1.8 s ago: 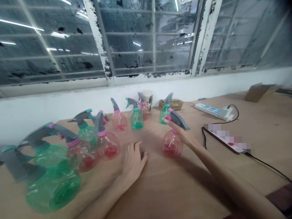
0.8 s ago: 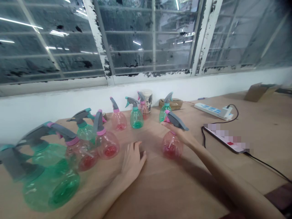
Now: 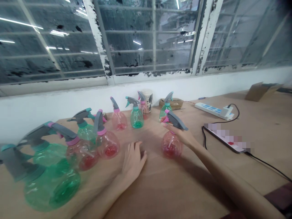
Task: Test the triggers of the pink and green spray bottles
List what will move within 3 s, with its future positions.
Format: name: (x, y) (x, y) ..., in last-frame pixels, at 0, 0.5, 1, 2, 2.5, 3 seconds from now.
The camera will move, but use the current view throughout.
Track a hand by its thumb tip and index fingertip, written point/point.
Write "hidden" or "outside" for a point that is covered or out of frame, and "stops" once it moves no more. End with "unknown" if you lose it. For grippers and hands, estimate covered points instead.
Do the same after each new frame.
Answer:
left hand: (143, 152)/(142, 144) (143, 152)/(142, 144) (143, 152)/(142, 144) (143, 152)/(142, 144) (143, 153)/(142, 145) (146, 155)/(147, 151)
right hand: (163, 124)/(162, 121) (163, 124)/(164, 124) (163, 123)/(162, 123) (164, 123)/(166, 128) (162, 125)/(161, 118) (166, 138)/(167, 132)

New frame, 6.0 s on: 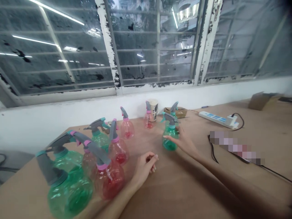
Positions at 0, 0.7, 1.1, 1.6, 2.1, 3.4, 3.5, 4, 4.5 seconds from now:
green spray bottle with gray head: (170, 135) (181, 141) (182, 136) (184, 139) (185, 141) (167, 137) stops
left hand: (158, 155)/(157, 161) (159, 156)/(157, 162) (160, 159)/(159, 164) (161, 160)/(160, 165) (162, 161)/(161, 166) (162, 168)/(163, 170) stops
right hand: (167, 136)/(173, 129) (174, 129)/(169, 122) (177, 125)/(174, 124) (177, 128)/(174, 123) (176, 130)/(172, 123) (158, 126)/(157, 118) (159, 125)/(157, 117) (160, 125)/(158, 118) (160, 123)/(161, 122)

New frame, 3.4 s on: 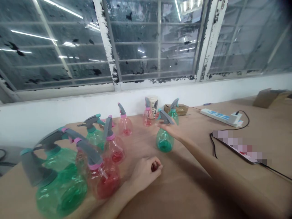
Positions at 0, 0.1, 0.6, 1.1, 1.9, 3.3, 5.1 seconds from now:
right hand: (156, 124)/(155, 115) (157, 123)/(155, 115) (158, 123)/(157, 115) (158, 121)/(159, 119) (159, 122)/(158, 117) (158, 120)/(159, 120) (158, 121)/(159, 122)

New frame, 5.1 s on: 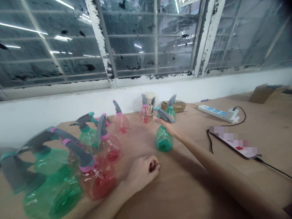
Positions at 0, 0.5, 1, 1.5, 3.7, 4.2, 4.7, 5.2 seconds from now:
green spray bottle with gray head: (164, 134) (162, 134) (162, 134) (163, 135) (131, 145) stops
pink spray bottle with gray head: (121, 121) (121, 121) (121, 121) (121, 121) (121, 121) (122, 123) (151, 131) (172, 133)
left hand: (156, 167)/(157, 168) (156, 167)/(157, 168) (156, 167)/(157, 168) (156, 167)/(157, 168) (158, 173)/(158, 170) (159, 175)/(159, 171) (157, 171)/(158, 170) (158, 171)/(160, 166)
right hand: (155, 119)/(155, 120) (155, 120)/(155, 118) (155, 118)/(156, 120) (156, 116)/(158, 121) (144, 125)/(143, 126) (120, 122)/(123, 115) (152, 131)/(153, 124) (165, 121)/(165, 114)

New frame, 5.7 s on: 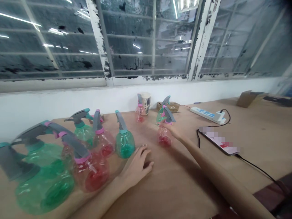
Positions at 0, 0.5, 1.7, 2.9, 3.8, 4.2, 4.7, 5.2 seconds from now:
pink spray bottle with gray head: (166, 131) (167, 132) (169, 135) (170, 140) (156, 136) stops
right hand: (160, 123)/(160, 124) (161, 122)/(160, 120) (164, 120)/(162, 116) (162, 125)/(162, 124) (150, 122)/(150, 119) (152, 122)/(154, 122) stops

